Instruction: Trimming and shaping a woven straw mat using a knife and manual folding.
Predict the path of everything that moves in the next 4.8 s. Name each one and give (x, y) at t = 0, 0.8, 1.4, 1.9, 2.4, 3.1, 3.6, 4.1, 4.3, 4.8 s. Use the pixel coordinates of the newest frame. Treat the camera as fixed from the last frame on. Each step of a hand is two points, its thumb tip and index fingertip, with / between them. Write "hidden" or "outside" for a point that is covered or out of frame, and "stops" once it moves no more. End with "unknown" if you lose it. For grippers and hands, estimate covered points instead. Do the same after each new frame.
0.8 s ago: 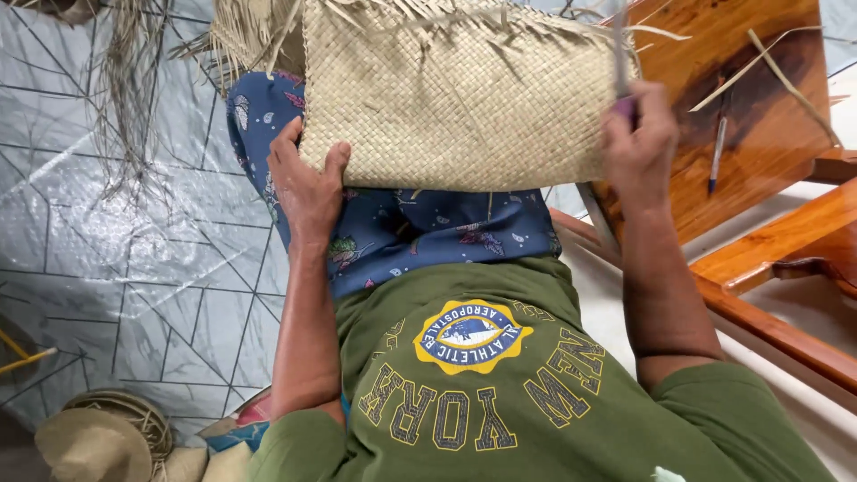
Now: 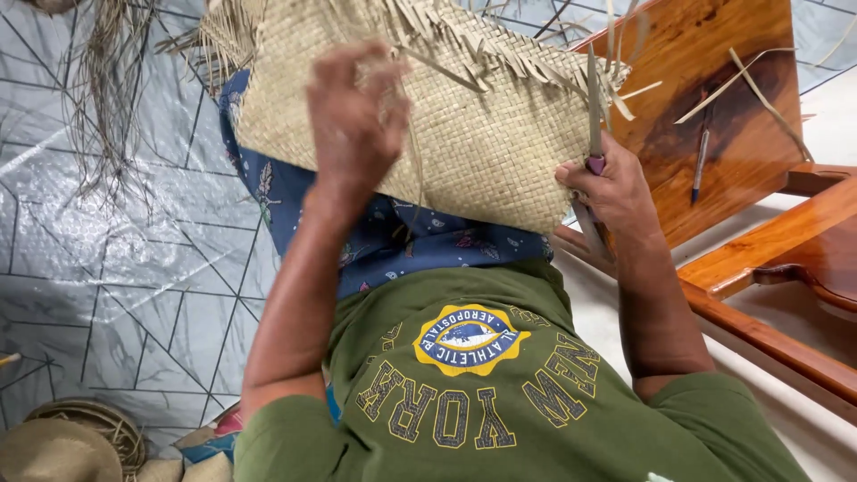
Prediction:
woven straw mat: (428, 107) (405, 89) (379, 108) (402, 106) (432, 125) (415, 125) (404, 134) (408, 136) (405, 133) (410, 141)
knife with purple handle: (595, 145) (615, 153) (720, 97) (518, 99) (571, 109) (485, 203) (508, 176) (502, 163) (502, 163) (495, 169)
left hand: (393, 89)/(391, 64) (244, 100)/(230, 97) (201, 45)/(190, 19) (357, 14)/outside (421, 227)/(336, 174) (389, 221)/(329, 157) (387, 224)/(342, 171) (471, 181)/(460, 170) (459, 172)/(462, 169) (432, 132)/(434, 138)
right hand: (563, 176)/(566, 156) (579, 179)/(586, 166) (674, 111)/(669, 92) (499, 133)/(504, 101) (524, 167)/(542, 138) (500, 228)/(490, 184) (522, 207)/(512, 166) (529, 196)/(510, 161) (529, 195)/(509, 161) (524, 202)/(505, 167)

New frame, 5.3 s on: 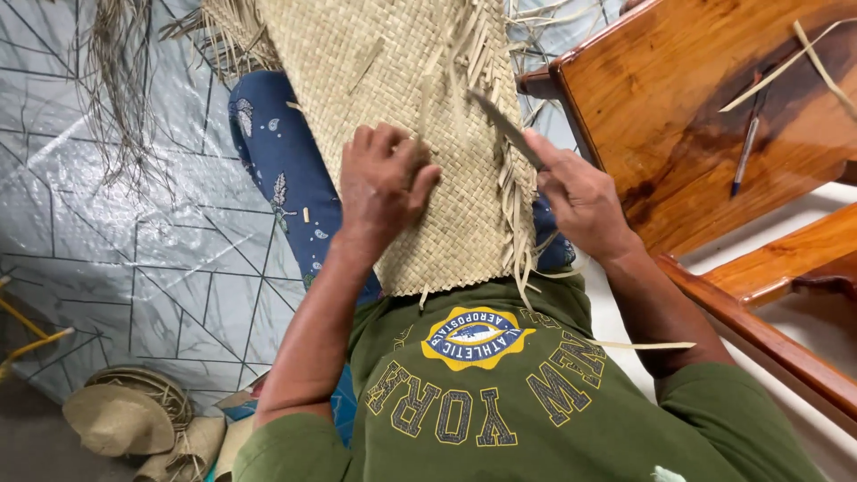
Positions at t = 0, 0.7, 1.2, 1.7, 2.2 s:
woven straw mat: (399, 118) (413, 106) (441, 76) (470, 100) (468, 98)
knife with purple handle: (522, 143) (554, 164) (574, 176) (551, 261) (675, 150)
left hand: (428, 157)/(414, 151) (419, 250)/(346, 201) (286, 99)/(257, 49) (448, 140)/(433, 117) (442, 140)/(428, 114)
right hand: (545, 182)/(531, 136) outside (580, 130)/(571, 125) (545, 226)/(552, 238) (679, 137)/(665, 136)

